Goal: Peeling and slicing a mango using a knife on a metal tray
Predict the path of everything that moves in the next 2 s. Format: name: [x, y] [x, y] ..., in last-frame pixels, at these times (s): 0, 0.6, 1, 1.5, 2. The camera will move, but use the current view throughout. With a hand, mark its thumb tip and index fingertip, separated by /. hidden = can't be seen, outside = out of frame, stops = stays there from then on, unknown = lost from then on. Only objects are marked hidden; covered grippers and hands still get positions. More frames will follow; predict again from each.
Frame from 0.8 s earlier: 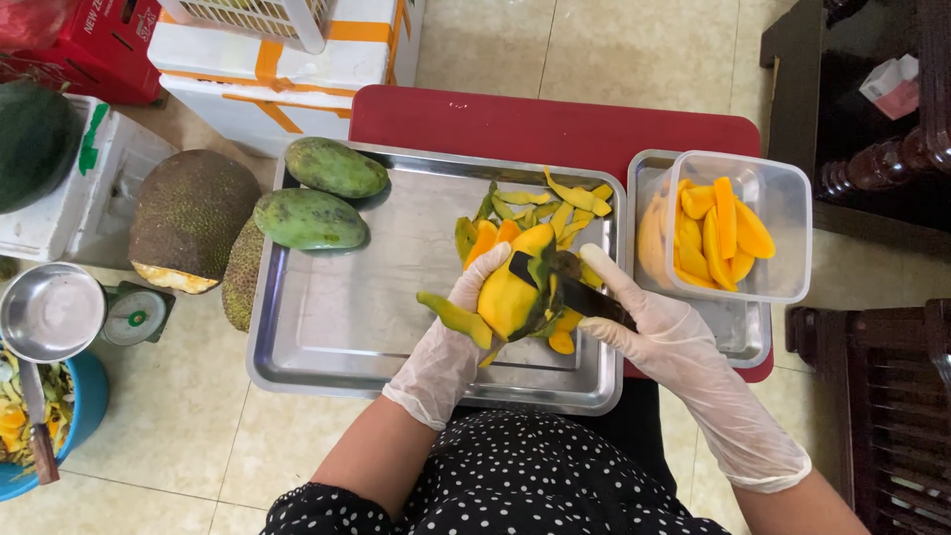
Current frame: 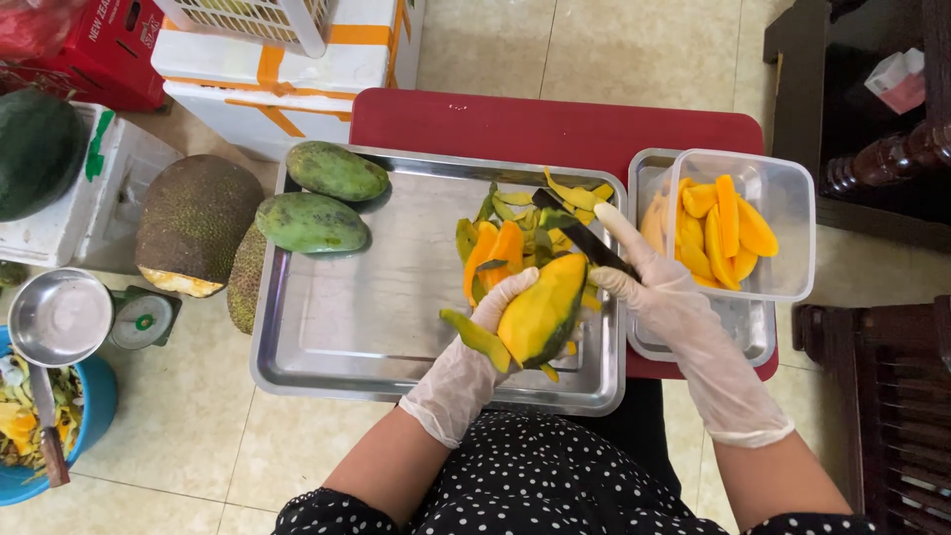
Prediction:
partly peeled yellow mango: [541, 311] [516, 288] [489, 271] [508, 227] [503, 230]
dark-bladed knife: [597, 248] [599, 277] [606, 305] [585, 354] [589, 312]
left hand: [533, 266]/[570, 279] [502, 255]/[550, 242] [470, 241]/[516, 240] [521, 224]/[494, 177] [475, 200]/[492, 200]
right hand: [588, 268]/[601, 204] [596, 302]/[614, 222] [610, 334]/[628, 259] [589, 355]/[564, 309] [600, 339]/[601, 276]

